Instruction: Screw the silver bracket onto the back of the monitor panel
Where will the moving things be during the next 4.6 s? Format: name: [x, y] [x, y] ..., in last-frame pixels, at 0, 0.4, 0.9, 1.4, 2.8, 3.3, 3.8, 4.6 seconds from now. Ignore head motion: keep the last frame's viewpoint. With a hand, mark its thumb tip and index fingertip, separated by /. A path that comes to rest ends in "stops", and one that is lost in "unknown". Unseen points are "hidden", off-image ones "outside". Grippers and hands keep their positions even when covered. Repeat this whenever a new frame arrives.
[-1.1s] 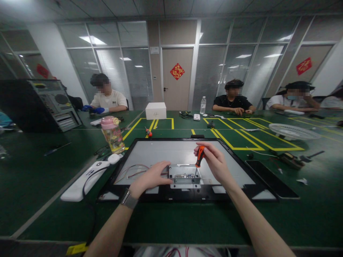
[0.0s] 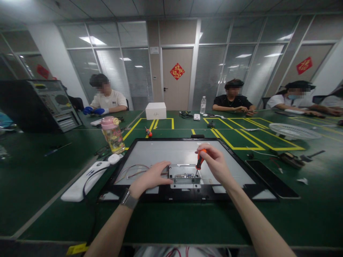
right hand: [200, 152]/[197, 151] [200, 151]/[196, 148] [201, 149]/[197, 145] [200, 151]/[195, 145] [201, 149]/[193, 145] [200, 150]/[193, 144] [201, 149]/[194, 143] [198, 153]/[196, 149]

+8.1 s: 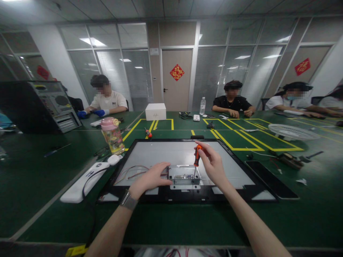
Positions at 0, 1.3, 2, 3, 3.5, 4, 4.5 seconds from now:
orange and black screwdriver: [197, 159] [187, 164] [177, 166] [183, 168] [183, 165] [182, 163] [182, 160]
right hand: [199, 150]/[196, 143] [192, 155]/[192, 150] [178, 160]/[173, 156] [187, 159]/[184, 163] [186, 156]/[182, 156] [185, 156]/[180, 150] [186, 153]/[182, 146]

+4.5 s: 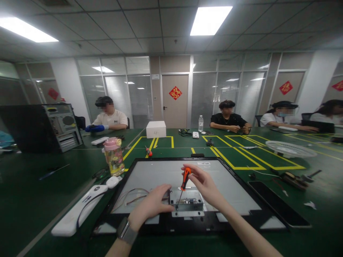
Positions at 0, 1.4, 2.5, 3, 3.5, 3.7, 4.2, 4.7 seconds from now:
right hand: [188, 174]/[183, 166] [187, 178]/[182, 170] [187, 177]/[183, 169] [189, 175]/[182, 166] [190, 175]/[182, 166] [187, 176]/[182, 169] [189, 177]/[184, 177] [189, 176]/[183, 173]

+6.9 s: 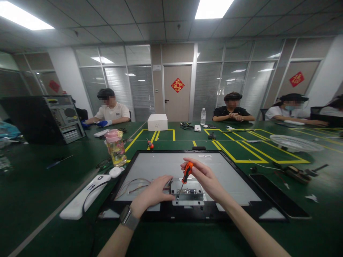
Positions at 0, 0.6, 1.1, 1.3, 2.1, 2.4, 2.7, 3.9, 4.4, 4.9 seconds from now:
right hand: [192, 167]/[184, 160] [189, 169]/[185, 160] [191, 169]/[184, 162] [189, 169]/[184, 161] [189, 169]/[183, 160] [192, 167]/[184, 158] [192, 167]/[185, 159] [190, 172]/[186, 171] [191, 168]/[184, 166] [191, 169]/[183, 164]

